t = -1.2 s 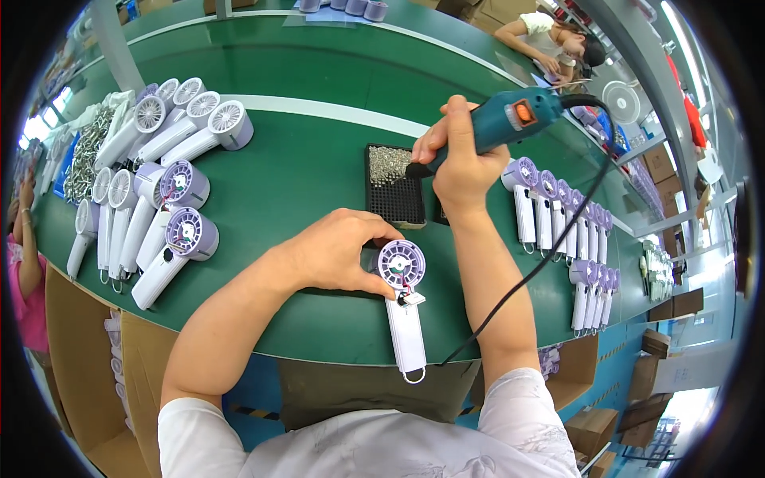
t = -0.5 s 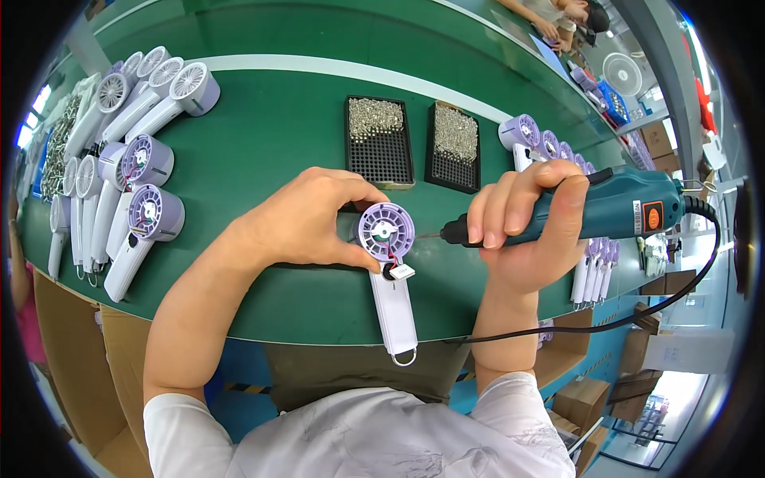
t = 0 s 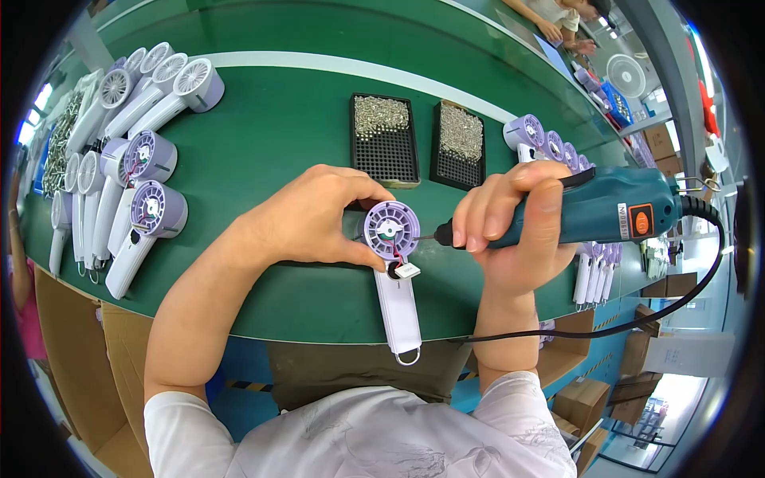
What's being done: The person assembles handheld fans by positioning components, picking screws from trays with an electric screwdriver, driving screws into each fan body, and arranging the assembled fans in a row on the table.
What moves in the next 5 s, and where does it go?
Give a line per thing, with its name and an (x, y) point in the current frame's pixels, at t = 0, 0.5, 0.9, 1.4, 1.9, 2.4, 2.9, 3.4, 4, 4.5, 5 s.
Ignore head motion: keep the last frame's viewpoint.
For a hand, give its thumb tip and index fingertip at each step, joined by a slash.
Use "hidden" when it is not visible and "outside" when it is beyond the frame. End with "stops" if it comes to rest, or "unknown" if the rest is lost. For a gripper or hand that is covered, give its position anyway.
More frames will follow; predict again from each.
teal electric screwdriver: (564, 213) (556, 211) (516, 195) (521, 184) (425, 307) (539, 308) (563, 282) (568, 289) (501, 242) (450, 266) (438, 267)
white and purple handheld fan: (396, 269) (396, 270) (392, 270) (380, 271) (404, 242) (537, 264) (566, 248) (572, 256) (576, 268) stops
black screw tray: (384, 139) (384, 139) (384, 139) (384, 139) (384, 139) (384, 139) (384, 139) (384, 139) (359, 144) (359, 146) (337, 149)
left hand: (377, 265)/(391, 206) (380, 266)/(391, 207) (371, 261)/(386, 205) (374, 255)/(380, 202) (382, 242)/(374, 189) (371, 208)/(363, 182) (353, 190)/(340, 183) (358, 163)/(337, 161) (327, 144)/(314, 133) (360, 189)/(311, 138) (348, 188)/(297, 136)
right hand: (538, 185)/(525, 173) (467, 192)/(470, 189) (423, 197)/(443, 189) (443, 259)/(463, 215) (426, 321)/(451, 297) (533, 313)/(549, 305) (558, 292)/(572, 288) (562, 299)/(584, 292) (493, 211)/(522, 200) (436, 241)/(457, 228) (436, 244)/(454, 232)

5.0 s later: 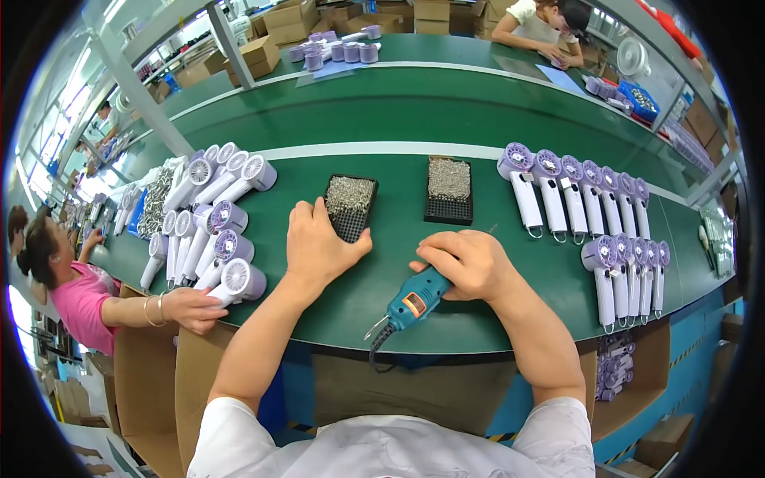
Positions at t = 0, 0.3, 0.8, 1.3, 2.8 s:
teal electric screwdriver: (430, 287) (432, 284) (421, 305) (312, 272) (344, 257)
black screw tray: (348, 207) (361, 219) (360, 226) (352, 226) (471, 268)
left hand: (365, 235)/(325, 202) (375, 244)/(333, 213) (394, 299)/(373, 261) (330, 306)/(318, 288) (313, 257)/(317, 257)
right hand: (428, 269)/(431, 253) (432, 277)/(430, 258) (418, 287)/(405, 271) (343, 238)/(356, 185) (459, 297)/(500, 251)

